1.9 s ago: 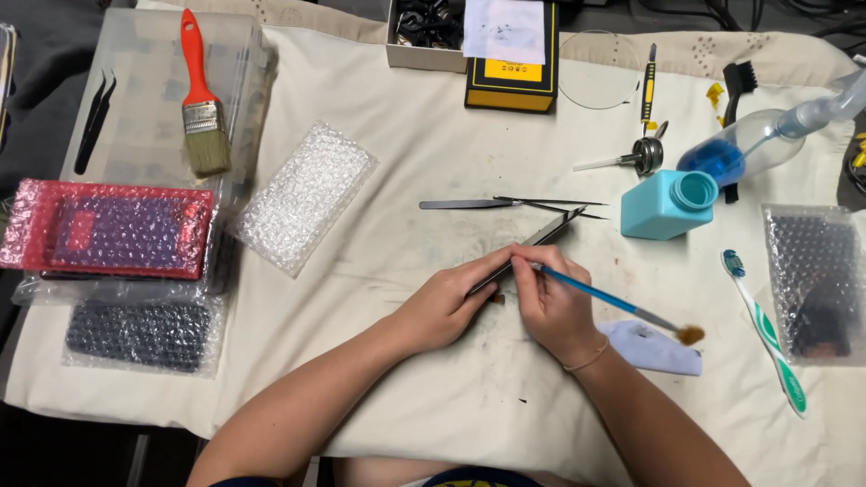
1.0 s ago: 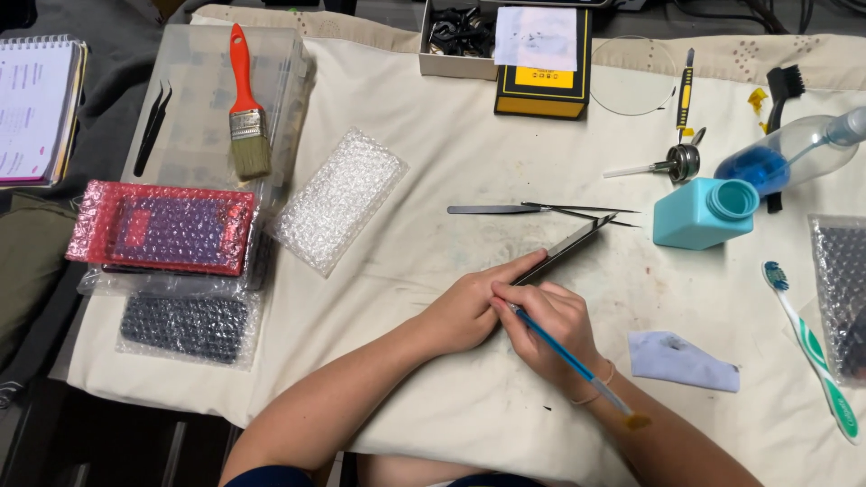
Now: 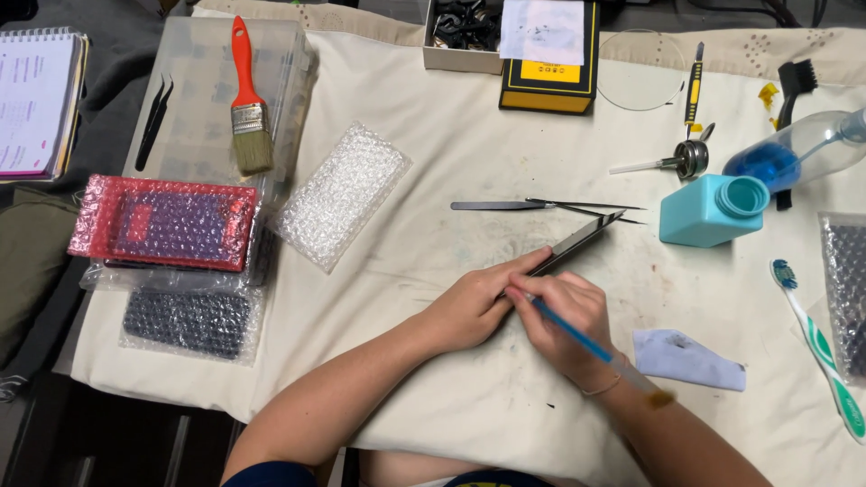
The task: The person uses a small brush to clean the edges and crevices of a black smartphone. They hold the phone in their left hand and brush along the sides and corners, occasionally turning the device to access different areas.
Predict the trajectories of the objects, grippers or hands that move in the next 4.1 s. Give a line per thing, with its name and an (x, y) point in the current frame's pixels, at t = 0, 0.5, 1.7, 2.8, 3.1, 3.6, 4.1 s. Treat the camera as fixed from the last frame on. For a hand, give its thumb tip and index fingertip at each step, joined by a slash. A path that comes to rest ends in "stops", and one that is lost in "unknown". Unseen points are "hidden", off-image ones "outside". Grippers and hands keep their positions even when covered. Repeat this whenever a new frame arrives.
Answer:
black smartphone: (562, 252) (558, 256) (559, 253) (556, 256) (556, 259) (538, 252) (581, 235)
thin blue-handled brush: (585, 340) (631, 309) (698, 277) (732, 265) (695, 324) (712, 293) (827, 249)
left hand: (519, 289)/(547, 252) (522, 288)/(552, 253) (524, 288)/(551, 251) (518, 294)/(547, 249) (515, 289)/(540, 236) (522, 267)/(517, 218) (591, 238)/(628, 200)
right hand: (512, 289)/(513, 283) (543, 267)/(538, 259) (598, 226)/(592, 221) (630, 208)/(624, 202) (607, 236)/(605, 231) (615, 232)/(610, 221) (679, 205)/(643, 198)

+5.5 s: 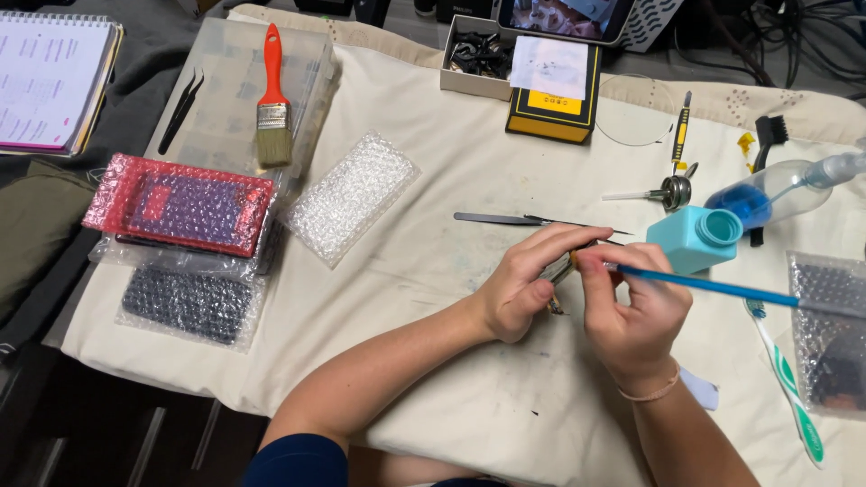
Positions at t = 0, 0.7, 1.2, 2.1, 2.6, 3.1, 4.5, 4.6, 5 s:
thin blue-handled brush: (724, 288) (710, 319) (704, 299) (702, 313) (725, 285) (743, 275) (714, 302) (700, 335) (695, 326)
left hand: (545, 284)/(605, 225) (538, 296)/(605, 232) (523, 289)/(605, 235) (534, 294)/(607, 227) (545, 285)/(605, 227) (553, 294)/(603, 235) (551, 291)/(604, 233) (553, 285)/(601, 238) (520, 303)/(603, 239)
right hand: (586, 248)/(588, 256) (553, 284)/(549, 289) (552, 286)/(550, 286) (555, 280)/(553, 276) (599, 244)/(591, 248) (614, 233)/(602, 242) (570, 271)/(573, 273) (560, 283)/(562, 285) (556, 295)/(550, 300)

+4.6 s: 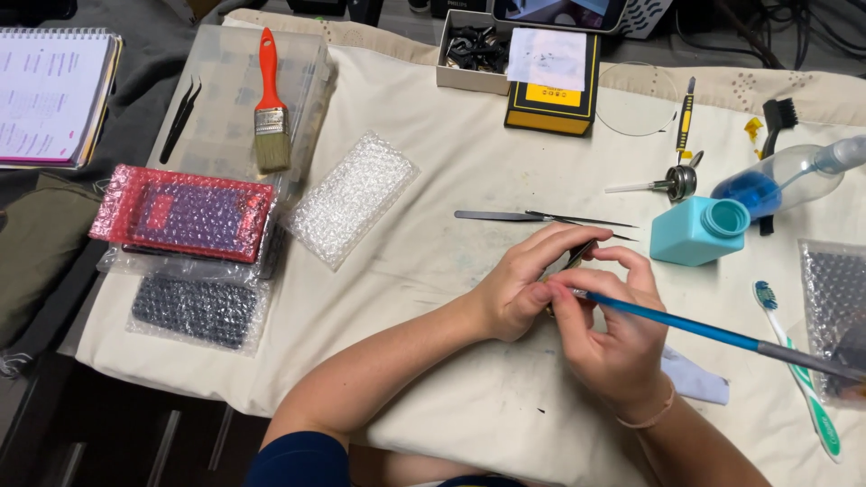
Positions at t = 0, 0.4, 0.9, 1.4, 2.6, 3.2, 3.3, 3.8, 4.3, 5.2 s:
thin blue-handled brush: (704, 330) (698, 321) (698, 332) (701, 328) (748, 267) (721, 301) (732, 282) (691, 330) (678, 350) (713, 315)
left hand: (551, 283)/(601, 234) (517, 303)/(603, 234) (518, 296)/(603, 234) (525, 294)/(603, 233) (532, 296)/(606, 235) (527, 294)/(601, 232) (530, 294)/(603, 233) (521, 304)/(602, 234) (516, 308)/(603, 236) (535, 292)/(602, 234)
right hand: (561, 281)/(563, 282) (556, 293)/(551, 298) (546, 296)/(546, 301) (562, 284)/(559, 289) (613, 236)/(604, 253) (588, 255)/(586, 267) (595, 248)/(596, 264) (559, 280)/(556, 287) (544, 296)/(540, 302) (579, 272)/(574, 277)

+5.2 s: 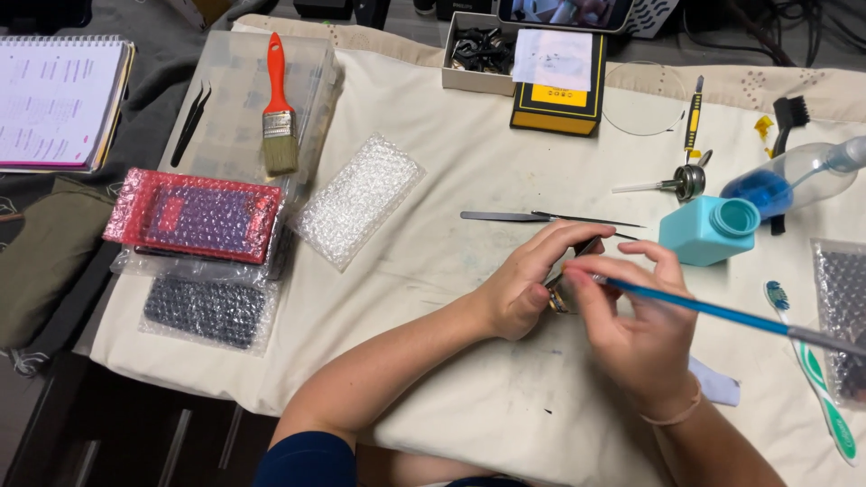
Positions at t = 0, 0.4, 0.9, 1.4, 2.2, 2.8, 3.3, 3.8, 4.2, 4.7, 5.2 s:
black smartphone: (568, 268) (563, 270) (573, 275) (582, 246) (549, 254) (547, 256) (546, 253) (548, 252) (546, 247) (532, 225) (562, 241)
thin blue-handled brush: (717, 311) (736, 282) (663, 370) (729, 276) (670, 259) (710, 214) (662, 244) (594, 291) (566, 320) (702, 314) (668, 288)
left hand: (537, 290)/(604, 231) (534, 310)/(603, 233) (587, 296)/(586, 257) (522, 271)/(541, 261) (518, 281)/(527, 253) (513, 280)/(537, 248) (513, 274)/(538, 245) (515, 276)/(537, 248) (515, 280)/(529, 249) (503, 263)/(512, 228) (513, 297)/(550, 272)
right hand: (582, 269)/(577, 275) (599, 244)/(599, 241) (580, 287)/(570, 274) (650, 199)/(645, 188) (613, 203)/(611, 184) (623, 210)/(606, 213) (576, 226)/(569, 235) (527, 266)/(524, 265) (494, 291)/(490, 284) (650, 337)/(690, 360) (638, 255)/(644, 213)

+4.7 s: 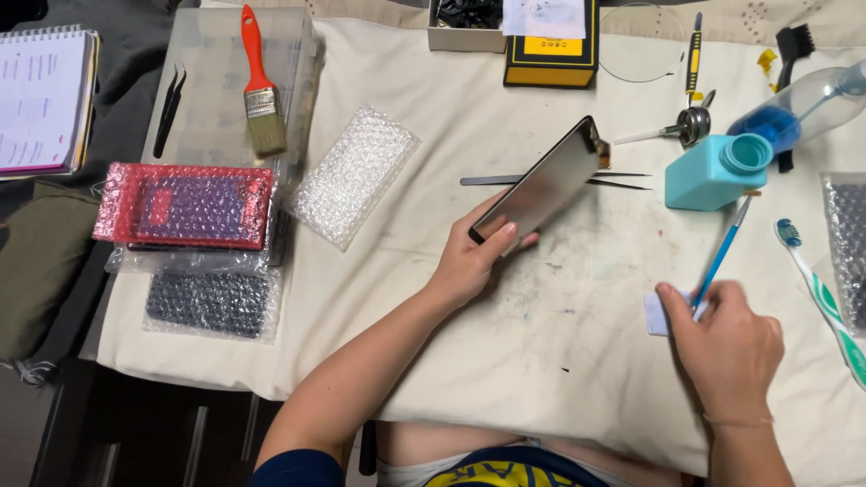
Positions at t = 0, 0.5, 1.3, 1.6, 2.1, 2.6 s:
black smartphone: (539, 185) (573, 197) (537, 263) (540, 278) stops
thin blue-handled brush: (716, 264) (682, 239) (619, 194) (609, 196) stops
straight silver tweezers: (505, 180) (505, 180) (505, 180) (505, 180) (506, 180) (489, 168)
left hand: (513, 225)/(519, 189) (528, 256)/(565, 227) (521, 229)/(516, 185) (530, 238)/(516, 203) (481, 181)/(479, 178) (464, 165)/(461, 170)
right hand: (665, 291)/(706, 310) (656, 202)/(658, 160) (573, 182)/(593, 161) outside outside outside

